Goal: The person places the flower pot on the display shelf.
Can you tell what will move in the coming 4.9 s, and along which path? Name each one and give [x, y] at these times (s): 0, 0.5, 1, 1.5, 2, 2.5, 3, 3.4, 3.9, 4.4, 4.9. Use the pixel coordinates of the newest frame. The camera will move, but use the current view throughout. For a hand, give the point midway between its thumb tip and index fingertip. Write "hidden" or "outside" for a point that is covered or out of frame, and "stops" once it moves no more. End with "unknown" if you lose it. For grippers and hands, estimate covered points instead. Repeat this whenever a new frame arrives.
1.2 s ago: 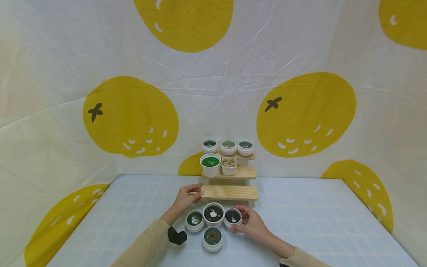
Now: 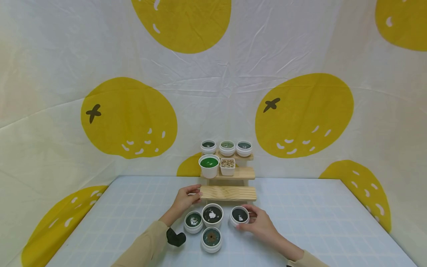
small round white pot with black filling: [240, 217] [249, 207] [256, 197] [257, 188] [254, 177] [251, 172] [249, 170] [248, 169] stops
right hand: [238, 219] [248, 209] [255, 199] [257, 189] [254, 176] [252, 172] [251, 170] [251, 168] [252, 167] stops

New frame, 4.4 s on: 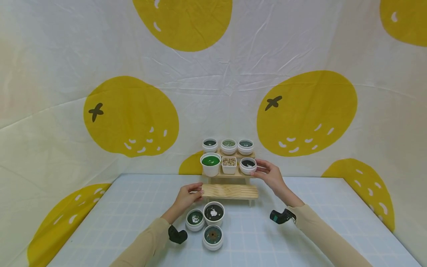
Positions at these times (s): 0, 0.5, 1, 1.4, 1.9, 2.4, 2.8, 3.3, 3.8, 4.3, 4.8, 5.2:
right hand: [254, 166] [256, 167] [253, 174] [247, 182] [238, 196] [230, 215] [224, 228] [217, 239] [214, 240] [213, 240] stops

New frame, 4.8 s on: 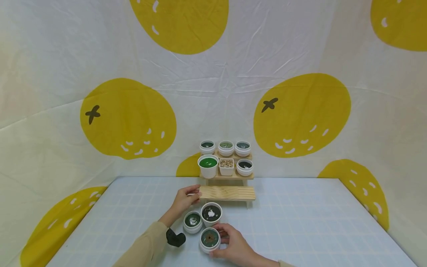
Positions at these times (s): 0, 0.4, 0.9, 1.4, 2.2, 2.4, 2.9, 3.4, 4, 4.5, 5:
round white pot with green filling and brown center: [209, 240] [210, 242] [213, 235] [220, 216] [216, 193] [215, 191] [213, 191] [211, 189] stops
right hand: [210, 242] [210, 244] [212, 238] [219, 219] [217, 195] [215, 193] [213, 192] [211, 191] [211, 189] [213, 190] [217, 201]

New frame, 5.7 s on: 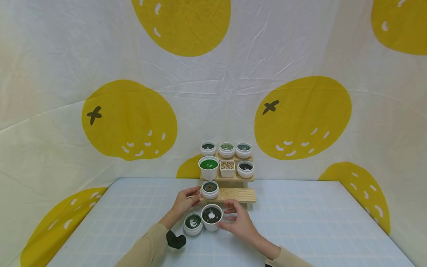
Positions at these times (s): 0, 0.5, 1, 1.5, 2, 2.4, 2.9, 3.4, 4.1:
large tapered white pot with black filling: [212, 217] [212, 217] [212, 216] [212, 217] [218, 219] [229, 215] [239, 198] [235, 193] [230, 190]
right hand: [219, 215] [218, 219] [212, 219] [211, 219] [217, 221] [228, 217] [238, 200] [234, 195] [232, 192]

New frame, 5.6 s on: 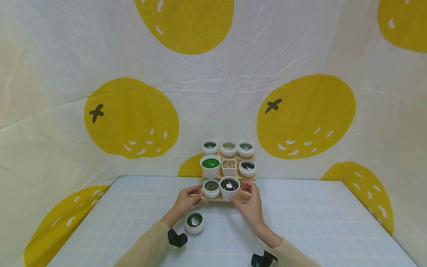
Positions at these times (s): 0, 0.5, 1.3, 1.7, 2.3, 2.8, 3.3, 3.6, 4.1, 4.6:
round white pot with white-marked green filling: [194, 222] [194, 222] [194, 222] [194, 222] [194, 222] [195, 221] [195, 222] [198, 223] [208, 224] [218, 222]
right hand: [236, 192] [231, 196] [211, 211] [202, 216] [196, 221] [193, 224] [192, 225] [194, 227] [204, 227] [215, 226]

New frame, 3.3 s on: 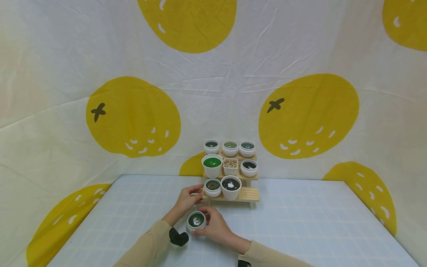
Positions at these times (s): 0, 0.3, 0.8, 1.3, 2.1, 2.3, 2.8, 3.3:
round white pot with white-marked green filling: [196, 221] [199, 222] [209, 224] [219, 222] [246, 204] [252, 199] [253, 192] [250, 191]
right hand: [193, 225] [196, 226] [206, 227] [217, 226] [244, 206] [251, 199] [252, 193] [252, 191]

